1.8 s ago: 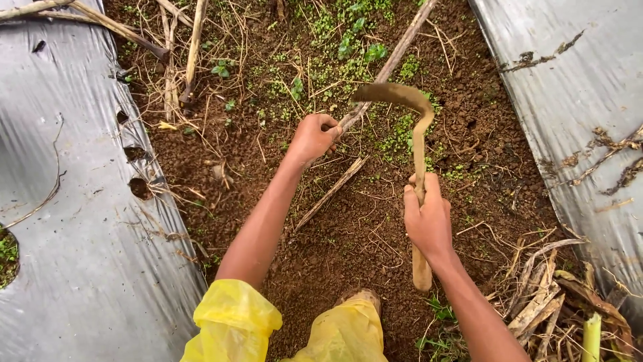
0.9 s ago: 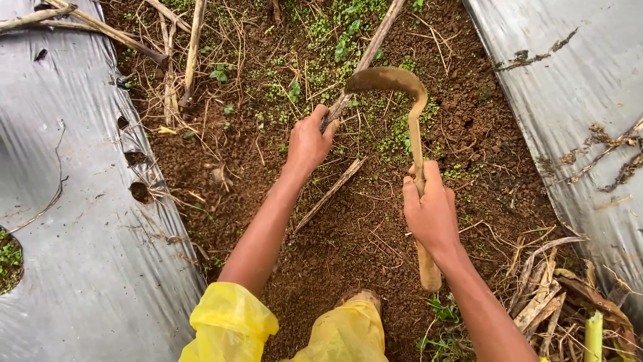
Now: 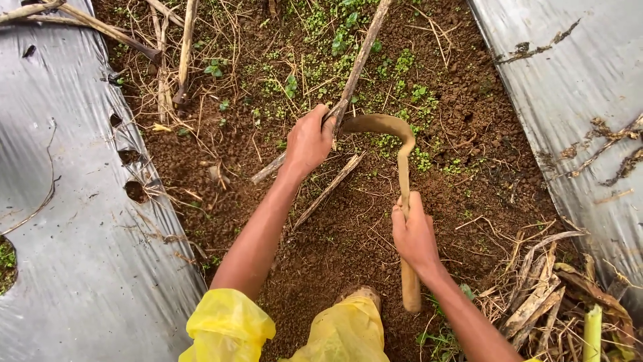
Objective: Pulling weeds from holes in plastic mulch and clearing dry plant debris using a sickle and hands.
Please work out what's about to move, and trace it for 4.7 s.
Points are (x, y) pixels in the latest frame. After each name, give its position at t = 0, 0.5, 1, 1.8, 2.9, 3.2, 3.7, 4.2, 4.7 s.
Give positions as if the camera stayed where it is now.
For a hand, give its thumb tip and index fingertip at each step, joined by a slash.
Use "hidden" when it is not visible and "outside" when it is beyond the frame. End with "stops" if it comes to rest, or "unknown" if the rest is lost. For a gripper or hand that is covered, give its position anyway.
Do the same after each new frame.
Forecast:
sickle with wooden handle: (404, 176) (449, 160) (454, 164) (457, 156) (415, 153) (467, 149) (421, 155) (419, 149) (402, 160)
long dry stalk: (347, 96) (355, 73) (358, 71) (348, 84) (356, 96) (351, 97) (348, 97) (343, 92) (347, 105)
short dry stick: hidden (343, 157) (335, 196) stops
left hand: (332, 126)/(334, 127) (351, 155)/(347, 143) (339, 131)/(339, 123) (335, 114)/(339, 106) (327, 124)/(330, 123) (327, 120)/(330, 119) (321, 122)/(327, 121) (324, 112)/(323, 114) (321, 124)/(320, 141)
right hand: (398, 210)/(393, 203) (430, 198)/(426, 189) (434, 197)/(432, 190) (433, 198)/(432, 190) (405, 195)/(402, 189) (415, 189)/(415, 182) (403, 191)/(400, 185) (408, 189)/(406, 183) (393, 196)/(391, 197)

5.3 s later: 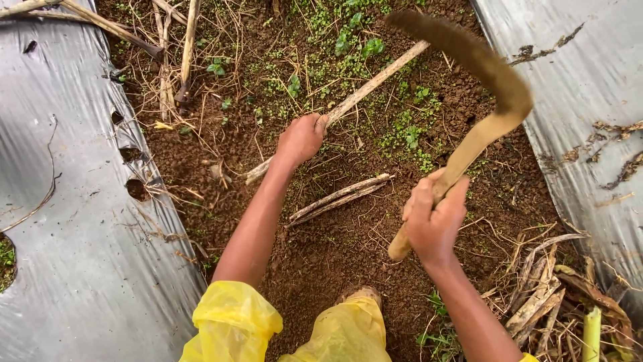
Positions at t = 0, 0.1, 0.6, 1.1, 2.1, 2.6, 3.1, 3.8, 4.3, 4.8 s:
sickle with wooden handle: (477, 139) (417, 155) (460, 142) (440, 147) (437, 152) (448, 159) (458, 160) (498, 156) (627, 167) outside
long dry stalk: (347, 105) (347, 101) (347, 110) (342, 117) (340, 124) (375, 81) (380, 75) (342, 161) (361, 173) (513, 223)
short dry stalk pieces: (340, 202) (340, 202) (340, 202) (340, 202) (340, 202) (340, 202) (340, 202) (355, 191) (366, 180) (535, 249)
short dry stick: (339, 194) (339, 194) (339, 194) (339, 194) (339, 194) (339, 194) (339, 194) (359, 187) (405, 189) outside
short pale dry stick: hidden hidden hidden hidden hidden (324, 178) (336, 181) (342, 179) (359, 170) (516, 227)
left hand: (324, 124)/(323, 140) (323, 125)/(323, 141) (321, 133)/(322, 147) (318, 138)/(317, 153) (318, 150)/(317, 153) (355, 182)/(352, 165) (356, 107)/(349, 94) (356, 203)/(335, 157) (362, 190)/(356, 183) (531, 242)/(492, 202)
right hand: (426, 183)/(423, 178) (410, 194)/(407, 188) (419, 191)/(417, 183) (410, 196)/(406, 189) (410, 189)/(408, 185) (424, 196)/(421, 185) (433, 198)/(432, 188) (470, 195)/(469, 183) (604, 197)/(608, 191) outside

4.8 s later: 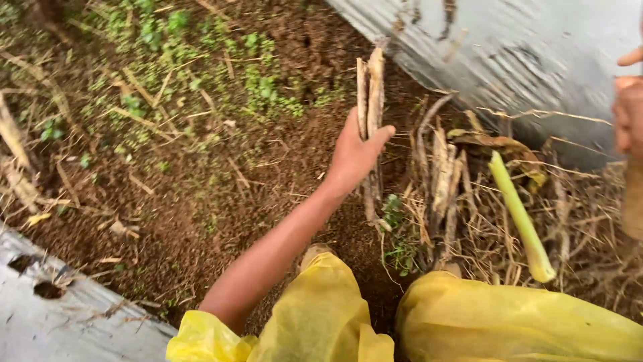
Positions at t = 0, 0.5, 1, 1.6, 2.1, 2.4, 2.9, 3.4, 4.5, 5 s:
sickle with wooden handle: (633, 171) (628, 72) (601, 39) (444, 11) (325, 18) (311, 92) (319, 91) (312, 94) (319, 122) (329, 106)
long dry stalk: (374, 121) (396, 131) (428, 146) (413, 132) stops
short dry stalk pieces: (371, 141) (422, 151) (441, 176) (402, 176) stops
short dry stick: (370, 136) (501, 132) (492, 153) hidden hidden hidden hidden hidden hidden hidden
left hand: (392, 130)/(357, 109) (404, 166)/(384, 128) (436, 191)/(423, 150) (306, 104)/(293, 89) (250, 83)/(249, 80) (244, 88)/(244, 85) (246, 90)/(246, 83) (248, 97)/(249, 91) (263, 108)/(254, 96) (268, 115)/(262, 103)
right hand: (636, 83)/(616, 70) (606, 79)/(603, 72) (574, 68)/(571, 62) (434, 62)/(442, 49) (318, 77)/(317, 67) (308, 129)/(310, 119) (310, 130)/(314, 121) (300, 131)/(302, 123) (319, 153)/(319, 148) (321, 148)/(319, 144)

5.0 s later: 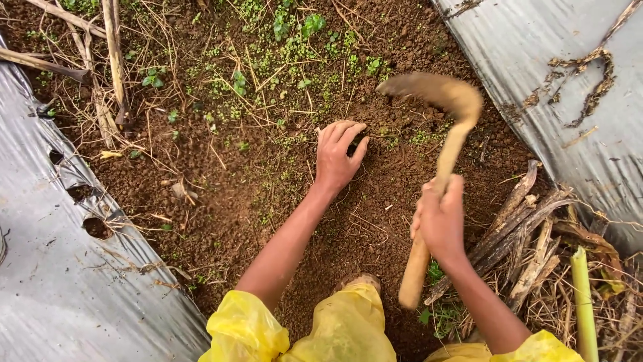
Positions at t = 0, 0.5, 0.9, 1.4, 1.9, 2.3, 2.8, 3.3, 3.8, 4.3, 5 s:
sickle with wooden handle: (449, 156) (446, 154) (434, 121) (404, 128) (389, 144) (385, 142) (400, 157) (393, 149) (459, 145) (493, 140) (546, 150)
left hand: (367, 139)/(367, 126) (368, 148)/(366, 141) (333, 100)/(326, 88) (321, 94)/(322, 99) (319, 96)/(319, 98) (322, 107)/(321, 106) (329, 134)/(324, 123) (330, 150)/(311, 128) (354, 134)/(347, 112) (434, 176)/(435, 154) (449, 194)/(461, 170)
right hand: (426, 192)/(422, 187) (426, 188)/(424, 176) (415, 153)/(417, 145) (395, 156)/(398, 149) (383, 173)/(385, 166) (382, 166)/(382, 162) (394, 186)/(395, 179) (395, 177)/(395, 171) (448, 190)/(446, 181) (473, 184)/(476, 180) (516, 188)/(519, 184)

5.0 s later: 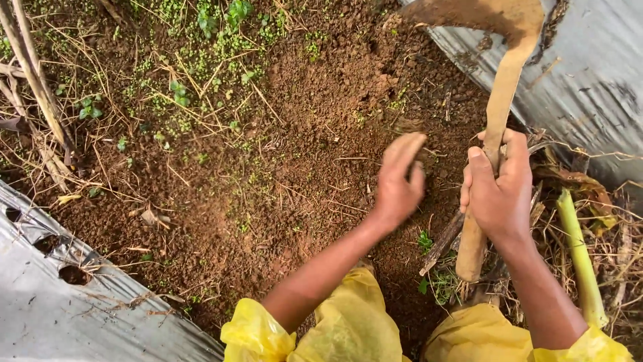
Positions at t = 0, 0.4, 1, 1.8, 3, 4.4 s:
sickle with wooden handle: (500, 101) (512, 101) (538, 111) (548, 109) outside (607, 73)
left hand: (418, 164)/(423, 137) (367, 126)/(357, 105) (367, 131)/(367, 126) (445, 156)/(446, 149) (489, 134)/(496, 126) (146, 182)/(135, 176)
right hand: (477, 148)/(479, 143) (487, 147)/(490, 145) (507, 151)/(512, 147) (512, 153)/(518, 148) (587, 152)/(594, 143) (541, 131)/(550, 124)

